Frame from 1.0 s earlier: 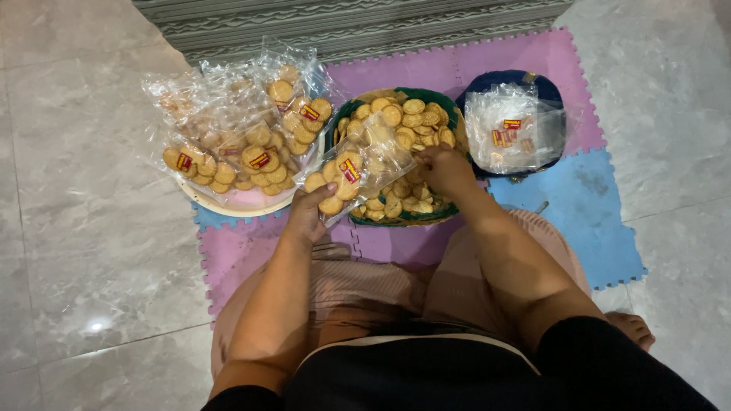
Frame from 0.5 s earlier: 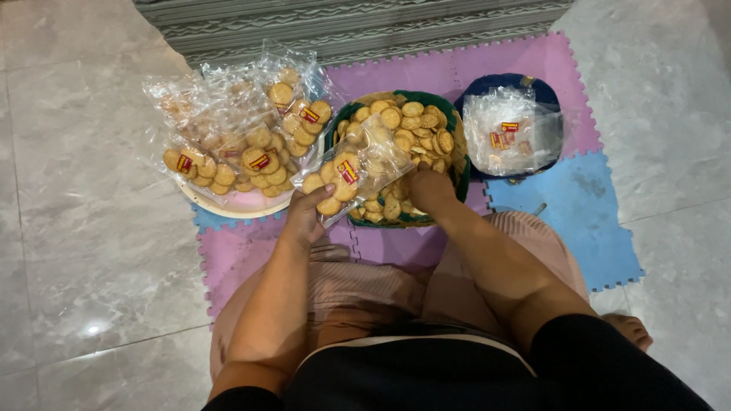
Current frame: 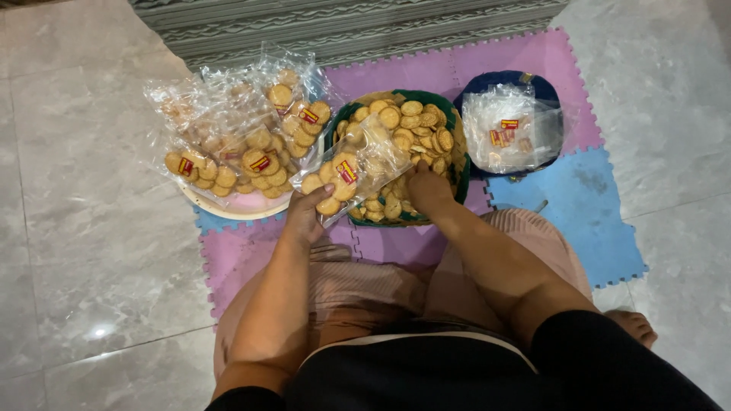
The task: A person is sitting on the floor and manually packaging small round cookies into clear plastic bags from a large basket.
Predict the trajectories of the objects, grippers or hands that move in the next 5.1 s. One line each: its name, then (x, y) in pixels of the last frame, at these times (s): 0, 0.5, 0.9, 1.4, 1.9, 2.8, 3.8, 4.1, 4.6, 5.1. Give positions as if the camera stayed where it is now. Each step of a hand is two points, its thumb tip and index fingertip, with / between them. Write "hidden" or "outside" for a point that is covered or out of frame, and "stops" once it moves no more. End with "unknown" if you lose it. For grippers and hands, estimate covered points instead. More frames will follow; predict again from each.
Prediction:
clear plastic cookie bag with red label: (353, 170) (353, 172) (358, 176) (360, 184) (360, 184) (361, 184) (376, 208) (377, 213) (376, 210) (374, 206)
small round cookie: hidden (409, 147) (403, 153) (388, 185) (385, 187) (375, 185) hidden hidden hidden hidden
left hand: (331, 190)/(325, 180) (333, 191)/(323, 179) (334, 196)/(326, 183) (339, 199)/(329, 183) (341, 200)/(331, 183) (343, 197)/(335, 181) (371, 226)/(374, 207) (375, 237)/(375, 214) (372, 232)/(374, 209) (369, 224)/(373, 196)
right hand: (416, 188)/(414, 174) (418, 152)/(428, 137) (411, 152)/(415, 136) (394, 178)/(390, 171) (387, 186)/(379, 172) (389, 189)/(385, 174) (395, 210)/(403, 198) (398, 219)/(392, 207) (399, 206)/(404, 202) (404, 204)/(394, 192)

